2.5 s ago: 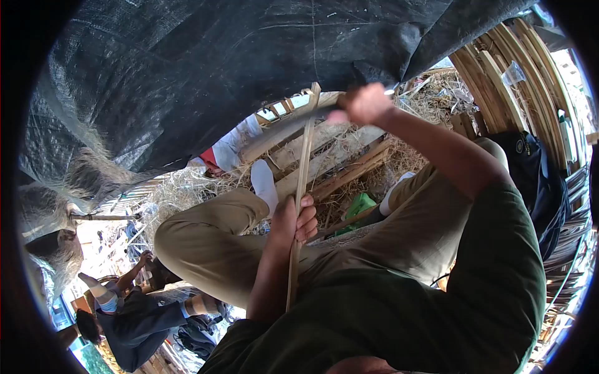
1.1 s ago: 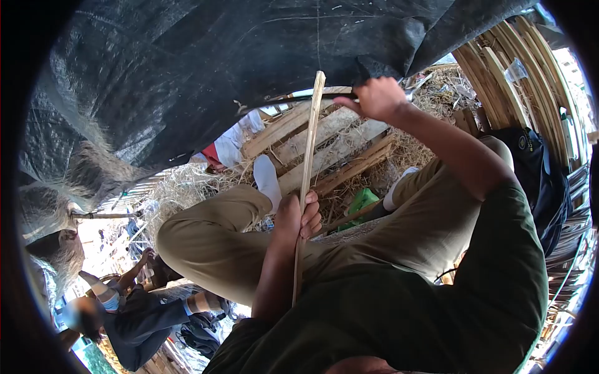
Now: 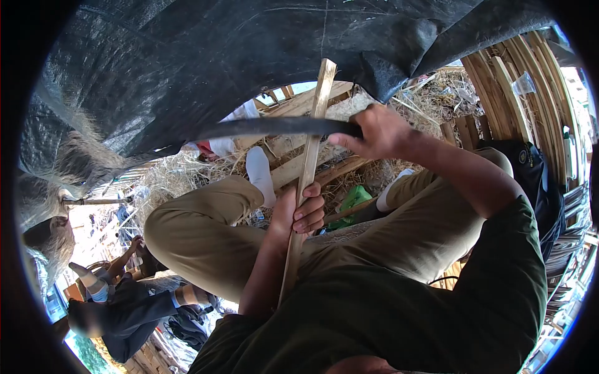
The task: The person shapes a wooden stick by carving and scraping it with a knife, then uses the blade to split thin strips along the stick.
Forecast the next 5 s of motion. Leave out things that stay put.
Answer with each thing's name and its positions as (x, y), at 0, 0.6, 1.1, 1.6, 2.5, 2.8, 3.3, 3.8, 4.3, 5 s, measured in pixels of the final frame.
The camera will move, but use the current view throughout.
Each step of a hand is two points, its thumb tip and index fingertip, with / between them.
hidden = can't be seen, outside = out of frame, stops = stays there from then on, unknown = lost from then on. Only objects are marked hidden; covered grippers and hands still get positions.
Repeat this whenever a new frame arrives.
pale wooden stick: (306, 182) (293, 177) (305, 182) (307, 186) (305, 190) (301, 188) (304, 194) (294, 189) (301, 185) (304, 188)
long dark-bladed knife: (288, 125) (290, 140) (297, 112) (295, 120) (309, 117) (295, 152) (307, 86) (317, 70) (284, 133) (304, 72)
left hand: (308, 181)/(306, 194) (294, 171)/(296, 182) (306, 178)/(306, 190) (309, 177)/(311, 190) (306, 185)/(309, 199) (301, 183)/(304, 195) (303, 183)/(309, 197) (296, 183)/(297, 195) (303, 179)/(301, 192) (307, 186)/(304, 198)
right hand: (335, 145)/(358, 132) (324, 143)/(352, 129) (326, 126)/(359, 121) (322, 131)/(360, 129) (333, 122)/(355, 110) (328, 136)/(351, 122) (335, 103)/(365, 108) (347, 95)/(371, 98) (319, 143)/(346, 134) (343, 90)/(370, 102)

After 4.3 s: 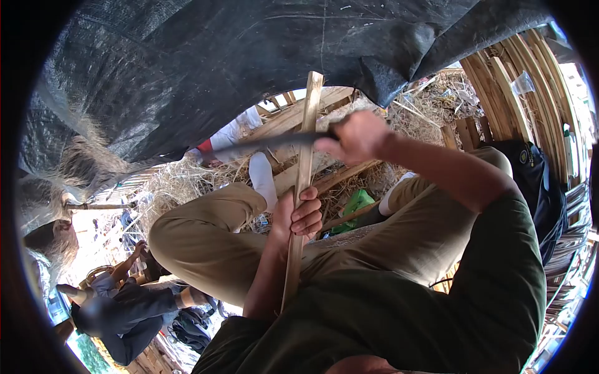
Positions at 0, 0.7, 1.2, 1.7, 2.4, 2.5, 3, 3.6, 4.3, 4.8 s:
pale wooden stick: (302, 189) (305, 192) (305, 190) (293, 186) (294, 189) (290, 189) (300, 187) (293, 188) (298, 191) (280, 190)
long dark-bladed knife: (285, 138) (304, 78) (291, 176) (291, 155) (290, 147) (286, 142) (289, 175) (289, 125) (305, 98) (281, 156)
left hand: (304, 184)/(302, 196) (308, 190)/(305, 202) (305, 184)/(310, 198) (288, 176)/(299, 192) (286, 180)/(299, 193) (283, 178)/(296, 192) (293, 181)/(304, 196) (280, 178)/(295, 197) (292, 180)/(302, 196) (279, 178)/(286, 189)
right hand: (319, 147)/(346, 139) (342, 95)/(369, 106) (321, 170)/(339, 151) (333, 153)/(346, 138) (322, 149)/(345, 137) (319, 153)/(346, 146) (321, 165)/(340, 151) (326, 132)/(350, 125) (341, 109)/(362, 103) (320, 165)/(339, 153)

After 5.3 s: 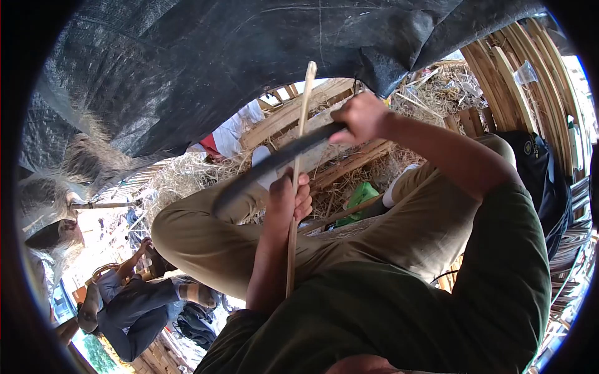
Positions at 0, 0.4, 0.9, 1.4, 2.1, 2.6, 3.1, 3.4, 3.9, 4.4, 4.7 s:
pale wooden stick: (296, 178) (289, 177) (301, 178) (304, 183) (324, 196) (324, 201) (290, 190) (310, 194) (308, 185) (301, 171) (311, 176)
long dark-bladed knife: (292, 151) (285, 147) (291, 157) (292, 122) (333, 91) (339, 83) (287, 114) (310, 141) (290, 135) (295, 149) (322, 92)
left hand: (291, 168)/(302, 183) (282, 162)/(295, 179) (294, 167)/(306, 182) (301, 170)/(309, 183) (320, 191)/(330, 214) (313, 211)/(326, 226) (289, 144)/(304, 155) (312, 160)/(321, 171) (307, 158)/(315, 175) (301, 156)/(308, 170) (309, 161)/(315, 176)
right hand: (326, 148)/(343, 130) (318, 154)/(337, 133) (322, 147)/(342, 131) (318, 129)/(352, 122) (343, 122)/(352, 130) (348, 113)/(361, 124) (359, 138)/(357, 126) (364, 143)/(362, 133) (332, 146)/(366, 154) (328, 143)/(359, 138) (340, 101)/(370, 113)

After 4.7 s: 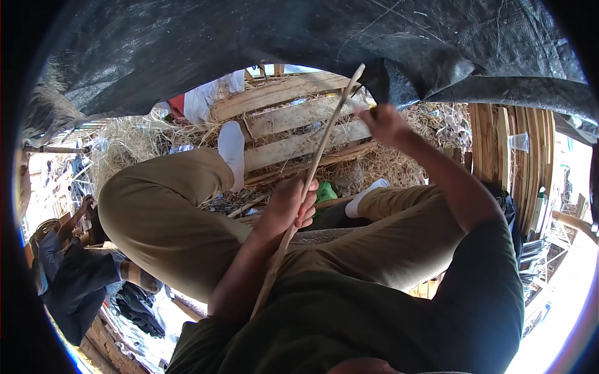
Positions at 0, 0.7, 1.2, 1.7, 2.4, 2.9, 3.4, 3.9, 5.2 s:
long dark-bladed knife: (335, 92) (303, 102) (291, 132) (293, 136) (289, 153) (331, 65) (299, 124) (335, 91) (351, 76)
left hand: (308, 172)/(311, 192) (304, 172)/(304, 187) (308, 180)/(310, 194) (303, 183)/(303, 194) (310, 186)/(311, 201) (307, 188)/(307, 204) (303, 179)/(308, 202) (305, 181)/(307, 204) (300, 191)/(306, 208)
right hand: (352, 110)/(376, 131) (344, 122)/(369, 124) (332, 146)/(359, 134) (341, 144)/(360, 130) (333, 158)/(358, 137) (362, 90)/(386, 110) (359, 148)/(372, 139) (367, 115)/(384, 115) (368, 96)/(373, 100)

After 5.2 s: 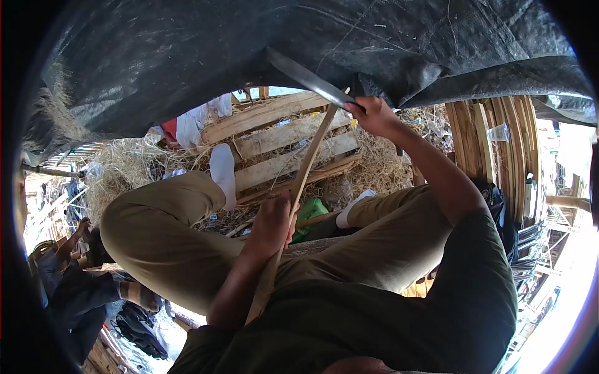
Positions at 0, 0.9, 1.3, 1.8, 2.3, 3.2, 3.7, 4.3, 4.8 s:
long dark-bladed knife: (328, 92) (312, 91) (317, 91) (305, 112) (303, 112) (324, 97) (296, 129) (292, 135) (311, 106)
right hand: (344, 109)/(349, 112) (335, 108)/(343, 115) (340, 110)/(346, 117) (328, 125)/(336, 136) (327, 129)/(334, 135) (337, 115)/(347, 129) (323, 139)/(328, 144) (319, 152)/(329, 157) (330, 121)/(341, 132)

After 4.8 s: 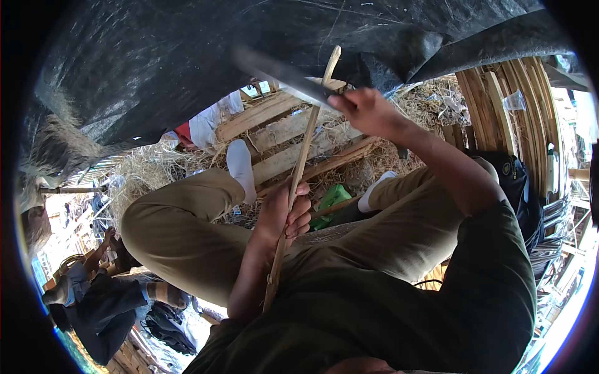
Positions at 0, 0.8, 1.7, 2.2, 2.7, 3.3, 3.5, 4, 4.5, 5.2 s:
pale wooden stick: (297, 178) (299, 175) (300, 175) (308, 184) (304, 184) (304, 179) (302, 179) (300, 181) (306, 183) (302, 187)
long dark-bladed knife: (309, 90) (305, 81) (309, 83) (317, 92) (304, 108) (312, 105) (303, 108) (296, 128) (304, 130) (310, 120)
left hand: (296, 181)/(300, 193) (299, 184)/(299, 195) (298, 180)/(302, 193) (308, 186)/(308, 203) (303, 184)/(305, 203) (302, 178)/(307, 196) (299, 180)/(305, 196) (296, 180)/(304, 195) (302, 190)/(304, 196) (297, 178)/(307, 192)
right hand: (329, 102)/(343, 112) (328, 101)/(334, 108) (332, 99)/(342, 108) (339, 100)/(351, 110) (328, 120)/(338, 126) (328, 122)/(343, 133) (328, 119)/(341, 127) (318, 152)/(336, 153) (315, 157)/(337, 157) (325, 144)/(347, 158)

